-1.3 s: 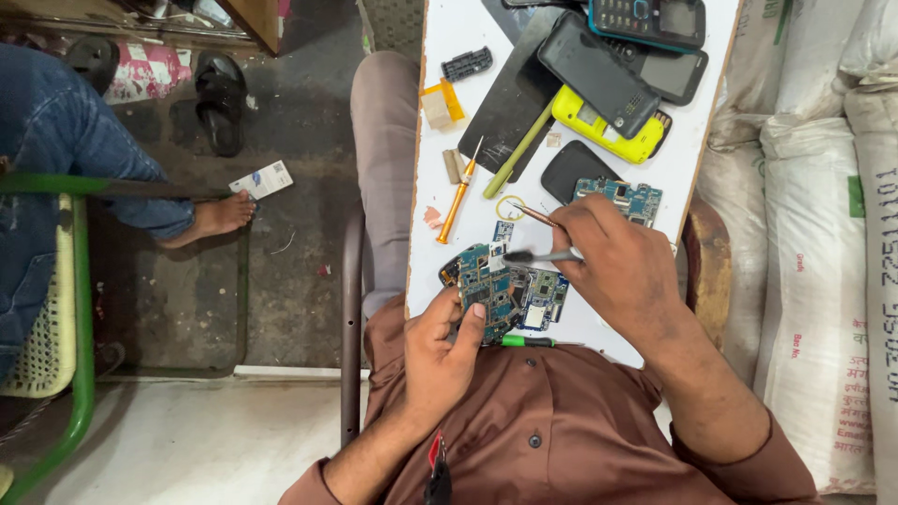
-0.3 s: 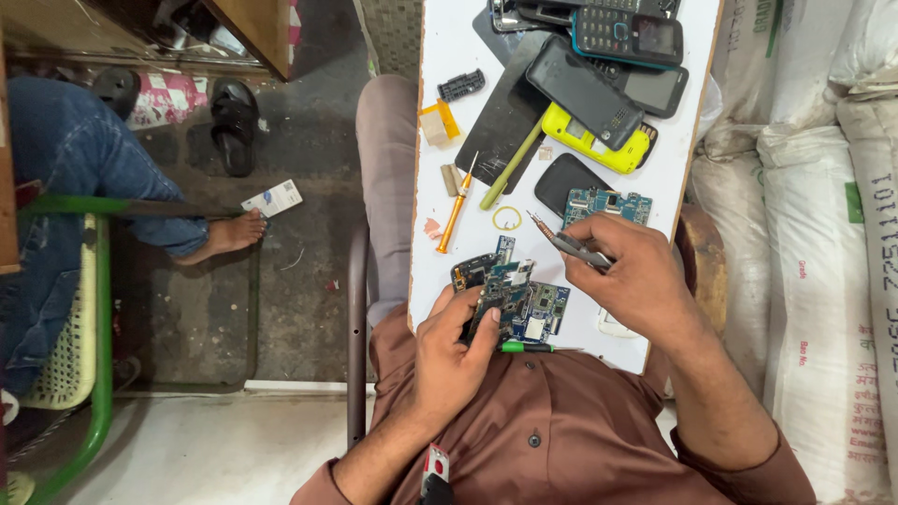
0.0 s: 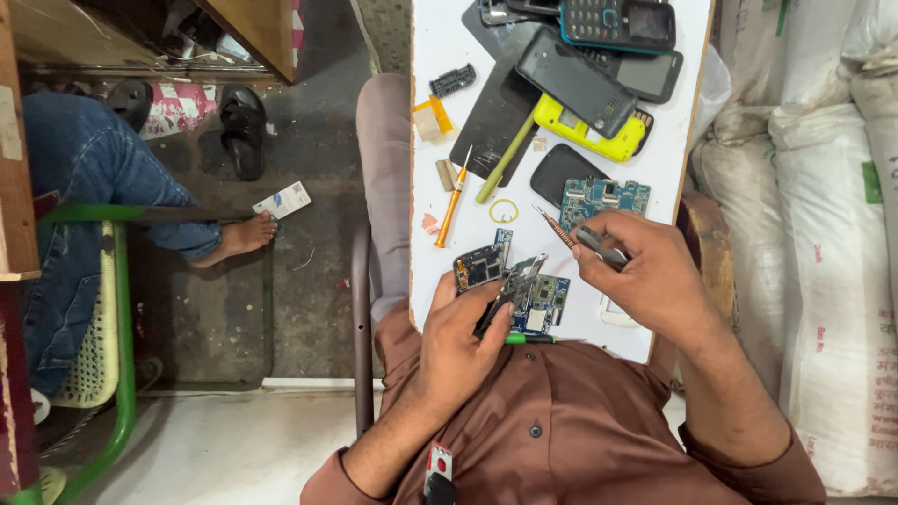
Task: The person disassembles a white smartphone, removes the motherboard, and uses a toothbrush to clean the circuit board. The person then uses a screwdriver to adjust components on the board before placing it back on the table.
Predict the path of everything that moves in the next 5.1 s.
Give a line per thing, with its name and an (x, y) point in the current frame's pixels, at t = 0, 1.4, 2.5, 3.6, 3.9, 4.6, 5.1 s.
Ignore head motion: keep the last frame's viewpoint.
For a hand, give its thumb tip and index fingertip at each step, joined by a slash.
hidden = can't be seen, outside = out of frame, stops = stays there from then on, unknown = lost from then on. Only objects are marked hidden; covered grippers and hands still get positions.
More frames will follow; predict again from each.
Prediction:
teal phone motherboard: (511, 293) (479, 283) (484, 297) (484, 297) (484, 297) (484, 297) (470, 284)
grey toothbrush: (605, 250) (579, 240) (591, 256) (661, 283) (664, 287) (591, 295) (552, 290)
copper precision screwdriver: (560, 233) (539, 228) (551, 241) (608, 264) (613, 266) (578, 261) (547, 257)
left hand: (507, 307)/(503, 282) (496, 303)/(440, 274) (534, 241)/(530, 225) (515, 223)/(517, 214) (518, 221)/(520, 206) (421, 274)/(401, 267) (457, 291)/(399, 251)
right hand: (576, 255)/(581, 239) (557, 248)/(564, 234) (570, 265)/(561, 238) (622, 286)/(621, 266) (625, 287)/(627, 268) (584, 287)/(592, 272) (554, 279)/(563, 267)

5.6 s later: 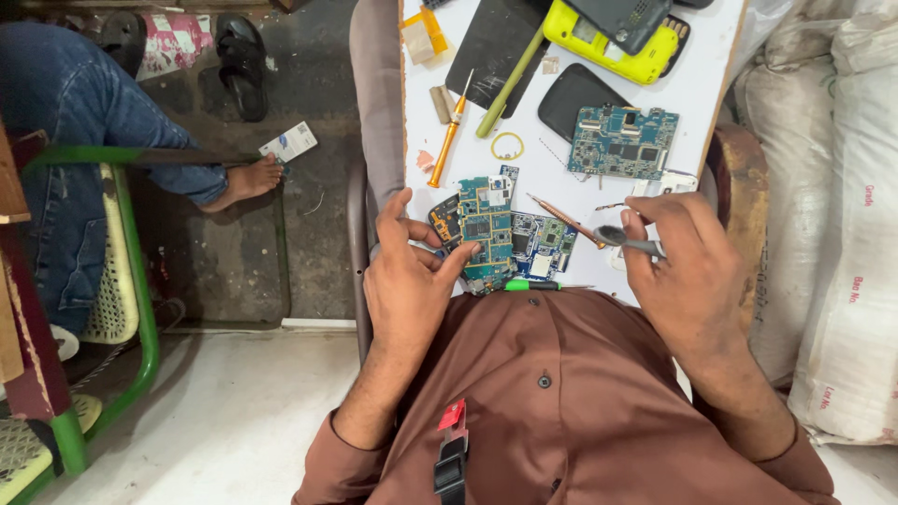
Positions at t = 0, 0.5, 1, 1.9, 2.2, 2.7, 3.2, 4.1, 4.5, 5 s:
teal phone motherboard: (485, 231) (488, 230) (551, 254) (631, 244) (615, 244) (616, 254) (613, 260) (625, 257) (635, 271) (631, 278)
black phone display frame: (449, 224) (460, 221) (551, 252) (697, 240) (704, 238) (703, 253) (677, 260) (723, 255) (759, 263) (753, 232)
grey toothbrush: (634, 243) (592, 275) (625, 265) (728, 232) (700, 232) (703, 240) (703, 241) (723, 253) (739, 275) (739, 265)
left hand: (475, 250)/(403, 193) (468, 243)/(441, 212) (520, 273)/(498, 227) (586, 248)/(583, 201) (590, 247)/(588, 203) (592, 259)/(594, 213) (597, 276)/(597, 223) (610, 282)/(608, 246) (613, 279)/(609, 252) (611, 275)/(609, 238)
right hand: (625, 218)/(634, 200) (578, 249)/(585, 237) (580, 264)/(592, 226) (662, 236)/(649, 217) (639, 245)/(636, 213) (641, 251)/(645, 187) (637, 255)/(644, 193) (638, 264)/(649, 223) (653, 278)/(661, 236) (659, 258)/(670, 226)

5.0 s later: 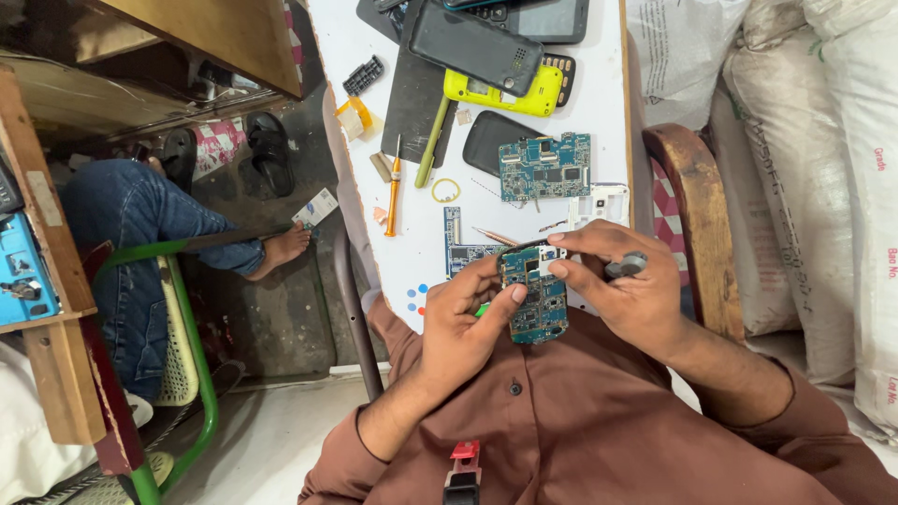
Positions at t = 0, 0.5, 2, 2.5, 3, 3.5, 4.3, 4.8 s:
teal phone motherboard: (536, 292) (539, 289) (546, 258) (564, 247) (532, 270) (527, 269) (516, 275) (515, 291)
black phone display frame: (515, 252) (521, 255) (510, 276) (517, 269) (505, 240) (489, 248) (494, 238) (515, 284)
grey toothbrush: (624, 267) (635, 257) (604, 242) (630, 287) (574, 356) (567, 354) (609, 260) (617, 289)
left hand: (519, 291)/(517, 258) (524, 291)/(516, 263) (524, 306)/(486, 242) (531, 297)/(484, 216) (533, 313)/(506, 219) (517, 315)/(496, 216) (502, 292)/(499, 217) (510, 305)/(520, 274)
right hand: (556, 270)/(558, 241) (567, 265)/(566, 244) (551, 305)/(565, 255) (573, 266)/(595, 253) (530, 323)/(538, 285) (531, 321)/(534, 285) (558, 289)/(557, 276) (551, 298)/(558, 287)

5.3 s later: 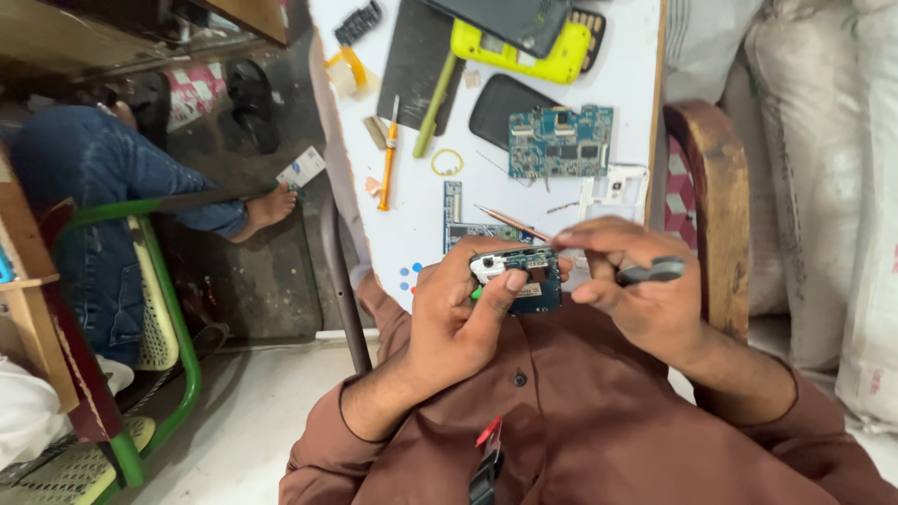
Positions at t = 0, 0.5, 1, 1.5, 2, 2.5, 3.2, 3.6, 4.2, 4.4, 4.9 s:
teal phone motherboard: (519, 278) (558, 292) (559, 303) (568, 302) (536, 271) (537, 277) (520, 256) (533, 242) (530, 237) (536, 236) (551, 254)
black phone display frame: (515, 252) (558, 286) (559, 297) (570, 295) (537, 259) (523, 244) hidden hidden hidden hidden hidden
grey toothbrush: (645, 274) (667, 304) (678, 330) (680, 333) (632, 288) (623, 285) (596, 278) (611, 270) (618, 257) (621, 248) (630, 242)
left hand: (516, 276)/(521, 257) (551, 295)/(552, 275) (553, 305)/(563, 275) (561, 317)/(547, 282) (526, 276)/(513, 251) (520, 273)/(512, 241) (506, 257)/(497, 227) (531, 272)/(521, 261) (530, 270)/(520, 263) (525, 275)/(526, 240) (571, 337)/(579, 290)
right hand: (576, 292)/(565, 244) (571, 298)/(572, 265) (577, 305)/(581, 279) (581, 302)/(587, 280) (562, 288)/(563, 254) (548, 291)/(562, 270) (539, 294)/(538, 267) (555, 272)/(553, 257) (559, 267)/(552, 258) (565, 258)/(555, 257) (576, 265)/(575, 278)

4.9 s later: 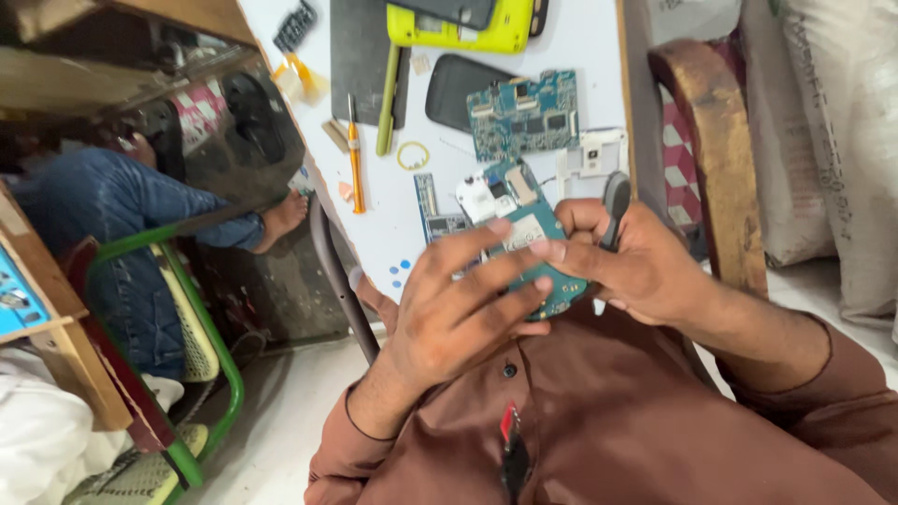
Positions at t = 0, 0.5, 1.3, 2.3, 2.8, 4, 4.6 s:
teal phone motherboard: (523, 238) (530, 277) (528, 264) (520, 264) (511, 283) (483, 268) (475, 260)
black phone display frame: hidden (540, 327) hidden hidden hidden hidden (473, 227)
grey toothbrush: (613, 213) (664, 261) (672, 359) (666, 357) (645, 342) (500, 249) (490, 178)
left hand: (550, 325)/(545, 277) (532, 328)/(511, 291) (533, 308)/(527, 296) (532, 326)/(520, 324) (528, 348)/(514, 347) (463, 296)/(451, 250) (464, 301)/(441, 244)
right hand: (556, 246)/(559, 259) (600, 290)/(581, 257) (566, 289)/(566, 293) (555, 331)/(559, 295) (562, 357)/(556, 289) (489, 261)/(491, 227) (518, 213)/(501, 175)

